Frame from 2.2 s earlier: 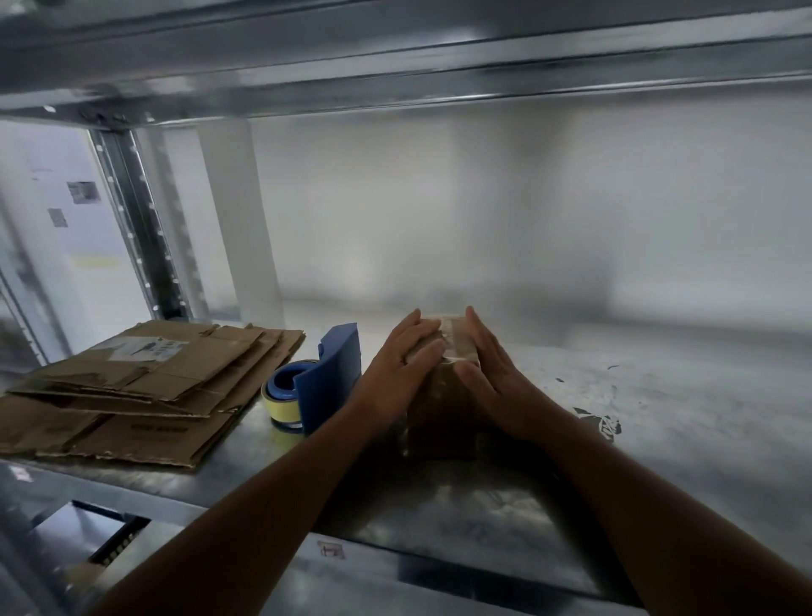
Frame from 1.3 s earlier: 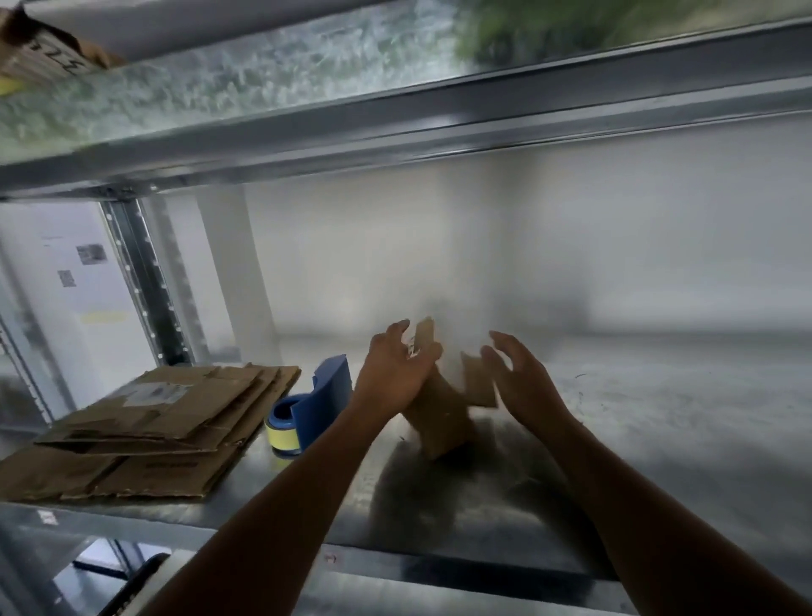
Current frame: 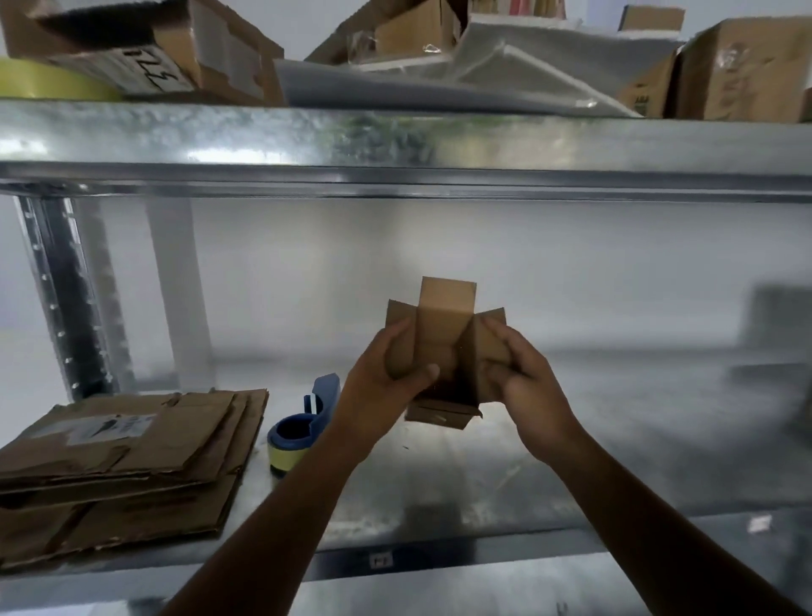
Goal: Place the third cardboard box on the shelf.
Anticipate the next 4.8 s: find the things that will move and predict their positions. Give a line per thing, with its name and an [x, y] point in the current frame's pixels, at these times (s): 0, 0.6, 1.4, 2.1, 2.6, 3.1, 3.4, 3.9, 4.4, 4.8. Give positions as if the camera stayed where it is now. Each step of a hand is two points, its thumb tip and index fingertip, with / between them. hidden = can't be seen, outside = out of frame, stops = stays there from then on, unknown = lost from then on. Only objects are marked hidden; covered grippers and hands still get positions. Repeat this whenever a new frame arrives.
small plain cardboard box: [444, 356] [424, 393] [458, 391] [778, 401] outside outside outside outside outside outside
left hand: [435, 363]/[409, 324] [423, 384]/[397, 344] [434, 378]/[430, 362] [719, 378]/[704, 365] outside outside outside outside outside outside/[788, 370]
right hand: [493, 372]/[481, 322] [449, 374]/[464, 337] [519, 360]/[536, 322] outside outside outside outside outside outside outside

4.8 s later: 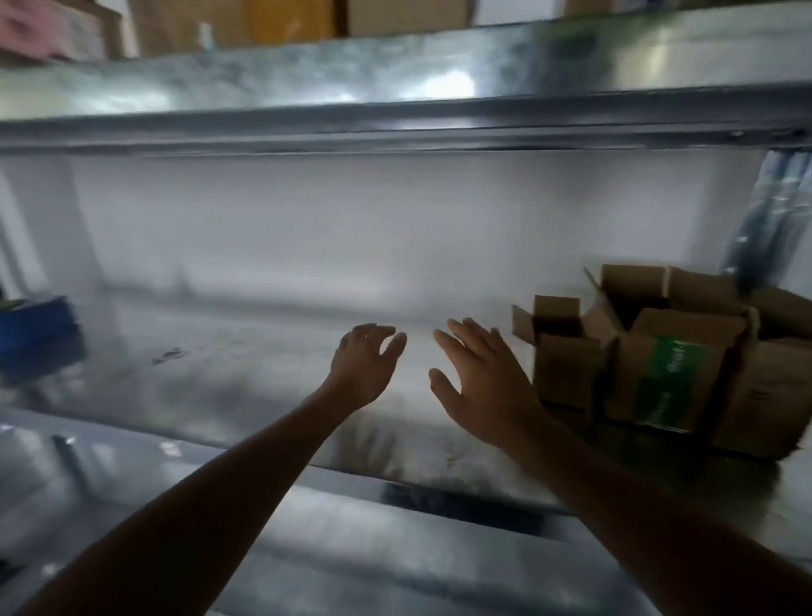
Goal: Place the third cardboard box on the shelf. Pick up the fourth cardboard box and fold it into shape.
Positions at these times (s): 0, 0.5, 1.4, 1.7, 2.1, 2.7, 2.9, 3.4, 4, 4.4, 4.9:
cardboard box with white shipping label: outside outside outside outside outside outside outside outside outside [60, 266] [78, 292]
left hand: [400, 333]/[393, 340] [104, 364]/[107, 335] outside outside outside outside outside outside outside [22, 249]/[45, 239] [55, 258]/[64, 259]
right hand: [434, 369]/[437, 330] [112, 371]/[136, 331] outside outside outside outside outside outside outside/[2, 213] [61, 263]/[95, 233] [99, 266]/[108, 258]

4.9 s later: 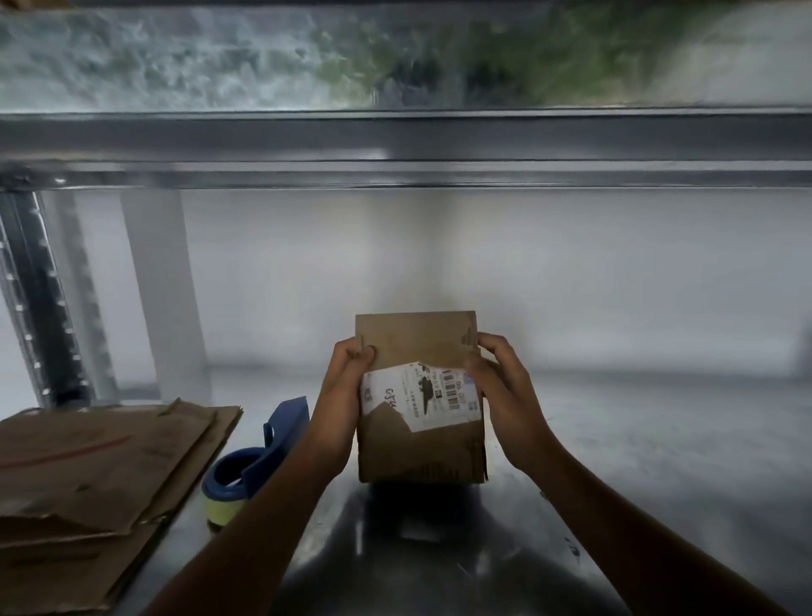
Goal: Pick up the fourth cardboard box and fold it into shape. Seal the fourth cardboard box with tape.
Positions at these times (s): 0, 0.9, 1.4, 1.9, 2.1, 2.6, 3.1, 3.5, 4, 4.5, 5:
cardboard box with white shipping label: [420, 396] [424, 432] [426, 441] [425, 440] [419, 454] [420, 460] [401, 454] [383, 450] [383, 450] [380, 453] [381, 457]
blue tape dispenser: [256, 466] [256, 466] [256, 466] [256, 466] [256, 466] [256, 466] [264, 463] [270, 461] [266, 465] [267, 386] [349, 375]
left hand: [373, 344]/[383, 345] [374, 370]/[386, 362] [379, 370]/[381, 349] [382, 378]/[377, 354] [376, 392]/[374, 368] [374, 405]/[391, 397] [306, 402]/[311, 389] [286, 475]/[283, 414] [273, 466]/[291, 413] [274, 409]/[279, 341] [339, 397]/[370, 321]
right hand: [466, 354]/[461, 339] [471, 375]/[470, 367] [479, 395]/[465, 391] [476, 397]/[468, 390] [473, 415]/[460, 405] [465, 417]/[443, 386] [428, 420]/[422, 399] [411, 414]/[404, 397] [407, 414]/[398, 400] [406, 416]/[399, 400] [430, 376]/[422, 363]

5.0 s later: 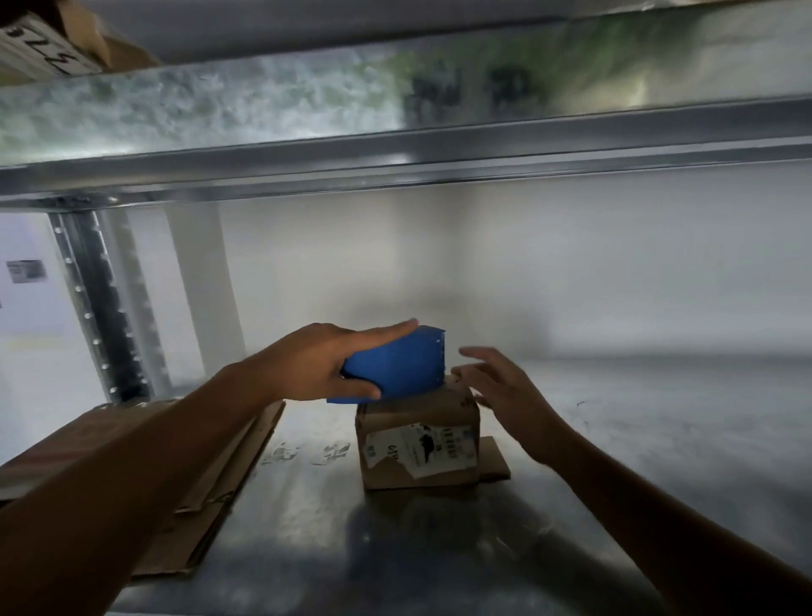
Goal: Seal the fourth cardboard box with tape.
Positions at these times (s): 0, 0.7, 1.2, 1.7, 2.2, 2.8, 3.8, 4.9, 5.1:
blue tape dispenser: [387, 366] [402, 369] [407, 367] [407, 369] [408, 371] [398, 366] [398, 380] [390, 381] [390, 382]
left hand: [379, 386]/[404, 315] [377, 395]/[404, 332] [379, 400]/[410, 334] [379, 400]/[410, 335] [381, 402]/[413, 334] [374, 396]/[392, 326] [380, 403]/[396, 336] [377, 393]/[394, 336] [377, 392]/[393, 335]
right hand: [463, 364]/[454, 353] [445, 365]/[431, 359] [453, 354]/[433, 345] [447, 343]/[435, 344] [440, 340]/[428, 340] [468, 330]/[464, 333] [481, 365]/[481, 363] [463, 405]/[457, 418] [464, 412]/[462, 434]

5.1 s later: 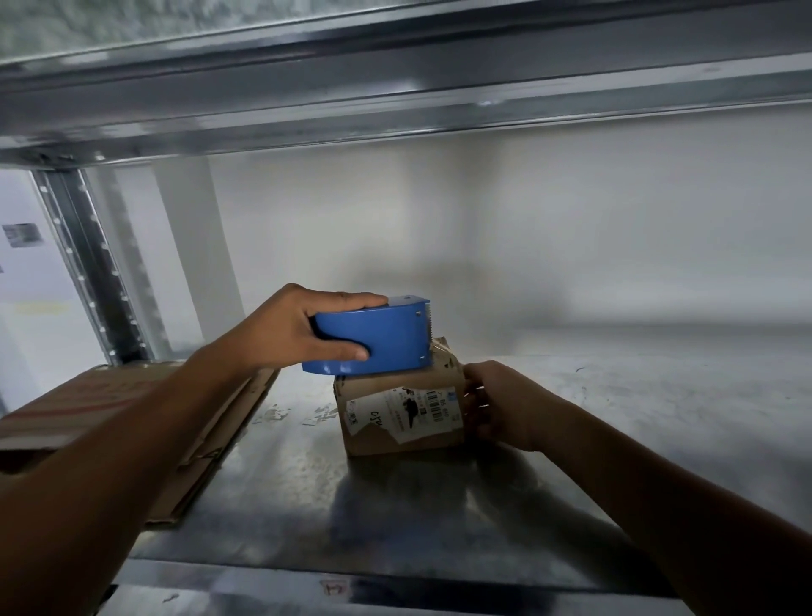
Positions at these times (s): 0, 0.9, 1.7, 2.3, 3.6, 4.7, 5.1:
cardboard box with white shipping label: [401, 404] [398, 404] [395, 399] [392, 401] [384, 394] stops
blue tape dispenser: [369, 337] [367, 330] [277, 314] [249, 337] [247, 341] [258, 349] [261, 346]
left hand: [360, 349]/[378, 291] [358, 338]/[383, 282] [276, 291]/[304, 275] [256, 315]/[273, 296] [243, 318]/[267, 301] [271, 341]/[288, 313] [283, 336]/[296, 309]
right hand: [454, 372]/[450, 395] [423, 357]/[420, 330] [423, 378]/[413, 337] [413, 361]/[401, 327] [361, 378]/[335, 340] [364, 381]/[339, 343] [359, 377]/[343, 346]

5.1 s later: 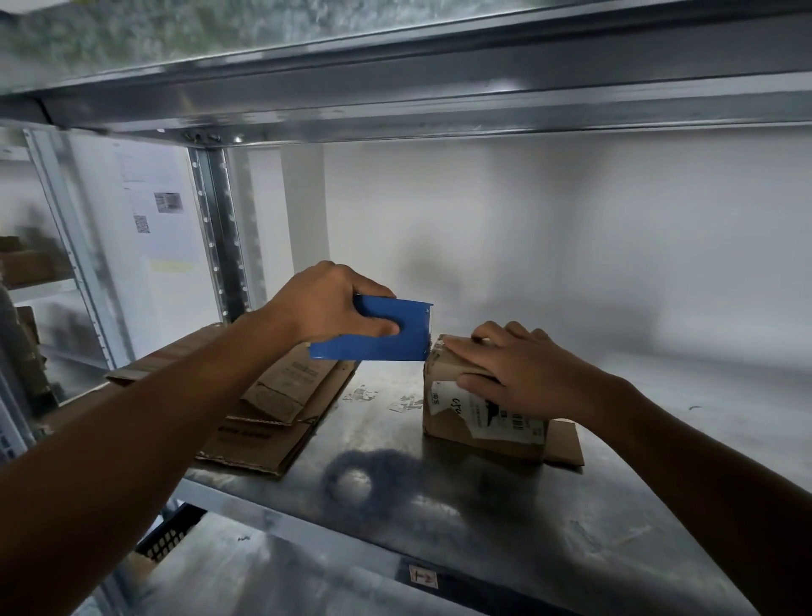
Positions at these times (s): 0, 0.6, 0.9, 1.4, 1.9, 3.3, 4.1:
cardboard box with white shipping label: [486, 403] [506, 407] [506, 406] [508, 407] [505, 409] [471, 394] [486, 399]
blue tape dispenser: [373, 329] [371, 340] [389, 340] [382, 335] [390, 336] [399, 313] [430, 323]
left hand: [396, 323]/[407, 298] [392, 331]/[384, 303] [409, 330]/[401, 302] [401, 323]/[393, 294] [411, 323]/[403, 304] [407, 309]/[408, 271] [427, 322]/[443, 276]
right hand: [460, 375]/[444, 341] [475, 377]/[450, 326] [456, 382]/[445, 336] [455, 374]/[436, 330] [436, 386]/[445, 355] [477, 378]/[477, 345] [520, 323]/[511, 300]

